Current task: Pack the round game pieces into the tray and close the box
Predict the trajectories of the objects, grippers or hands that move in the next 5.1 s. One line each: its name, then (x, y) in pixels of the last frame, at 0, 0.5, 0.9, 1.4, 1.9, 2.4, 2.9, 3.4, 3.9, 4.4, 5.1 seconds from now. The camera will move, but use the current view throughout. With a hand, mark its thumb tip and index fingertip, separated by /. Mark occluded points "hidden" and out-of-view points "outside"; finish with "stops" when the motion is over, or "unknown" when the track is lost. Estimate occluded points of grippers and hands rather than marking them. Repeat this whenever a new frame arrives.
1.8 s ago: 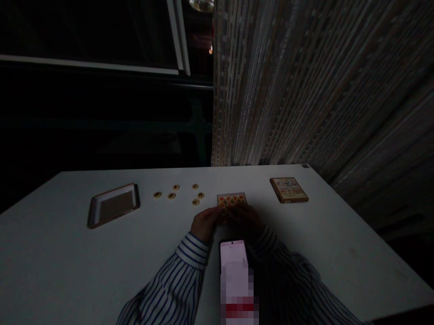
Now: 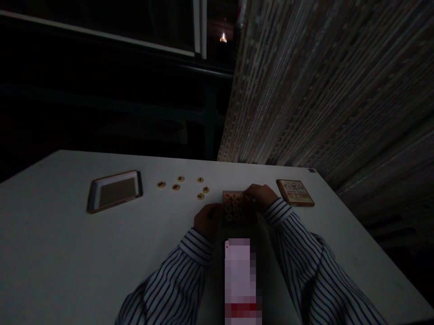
right hand: (247, 202)/(244, 195) (244, 201)/(243, 198) (244, 201)/(244, 200) (244, 199)/(241, 197) (244, 201)/(244, 201) (244, 201)/(242, 199) (242, 202)/(242, 202) (242, 203)/(241, 202) (253, 185)/(246, 183) (250, 180)/(245, 178) (245, 202)/(239, 200)

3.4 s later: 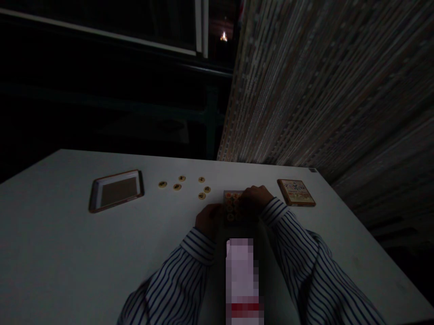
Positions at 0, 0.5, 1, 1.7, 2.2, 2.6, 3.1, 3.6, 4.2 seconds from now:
left hand: (222, 209)/(223, 207) (222, 209)/(222, 207) (222, 210)/(222, 207) (222, 209)/(222, 207) (222, 210)/(222, 207) (222, 210)/(223, 208) (221, 209)/(222, 207) (202, 197)/(198, 192) (204, 199)/(200, 193)
right hand: (243, 203)/(242, 202) (254, 185)/(247, 183) (252, 180)/(246, 177) (246, 202)/(240, 200) (244, 202)/(241, 200) (245, 202)/(242, 201) (252, 187)/(248, 186) (242, 186)/(238, 185) (230, 188)/(227, 187)

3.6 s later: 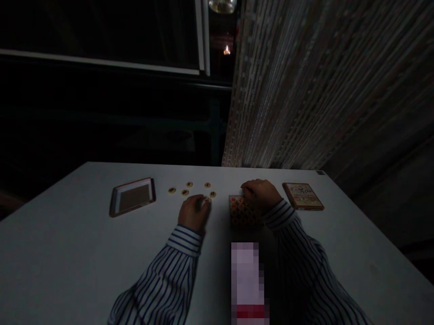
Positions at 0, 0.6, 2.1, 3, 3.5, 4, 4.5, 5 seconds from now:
round yellow game piece: (207, 200) (208, 200) (224, 193) (233, 198) (230, 198) (230, 198) hidden hidden
left hand: (208, 201)/(204, 196) (210, 203)/(206, 197) (232, 196)/(226, 190) (231, 202)/(231, 197) (230, 201)/(229, 201) (228, 201)/(229, 200) (230, 201)/(229, 199) (223, 198)/(223, 199)
right hand: (245, 190)/(241, 189) (234, 192)/(232, 191) (246, 189)/(242, 185) (239, 197)/(236, 194) (235, 201)/(232, 198) (235, 202)/(231, 197) (233, 204)/(231, 198) (242, 201)/(241, 193)

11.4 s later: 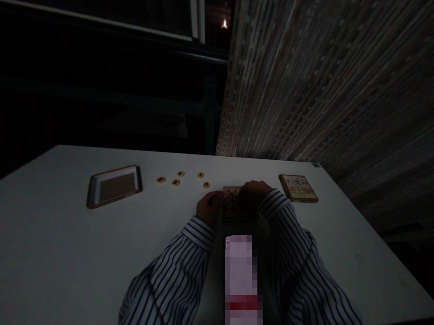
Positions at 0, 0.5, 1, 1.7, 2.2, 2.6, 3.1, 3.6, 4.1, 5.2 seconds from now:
round yellow game piece: (176, 182) (176, 182) (176, 182) (176, 182) (176, 182) (176, 182) (176, 185) (176, 184) (178, 182) (210, 185)
left hand: (222, 195)/(222, 194) (222, 196)/(222, 194) (222, 195)/(222, 194) (219, 195)/(219, 193) (181, 189)/(180, 185) (168, 192)/(167, 184) (172, 190)/(174, 183) (173, 186)/(177, 184) (177, 184)/(179, 176) (209, 190)/(211, 180)
right hand: (244, 200)/(242, 197) (244, 200)/(242, 197) (248, 193)/(244, 188) (252, 178)/(249, 179) (230, 176)/(228, 174) (196, 182)/(193, 178) (180, 187)/(180, 185) (180, 185)/(179, 185) (181, 181)/(178, 183) (211, 183)/(210, 183)

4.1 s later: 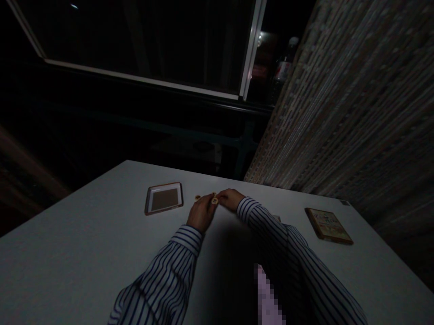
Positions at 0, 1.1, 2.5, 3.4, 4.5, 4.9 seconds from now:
round yellow game piece: (214, 200) (244, 207) (249, 215) stops
left hand: (216, 203)/(217, 195) (247, 212)/(247, 203) (250, 220)/(247, 214) (252, 216)/(249, 211) stops
right hand: (218, 200)/(214, 201) (248, 206)/(245, 206) (253, 216)/(252, 214) (255, 212)/(253, 211) (255, 219)/(250, 213) (254, 218)/(250, 213)

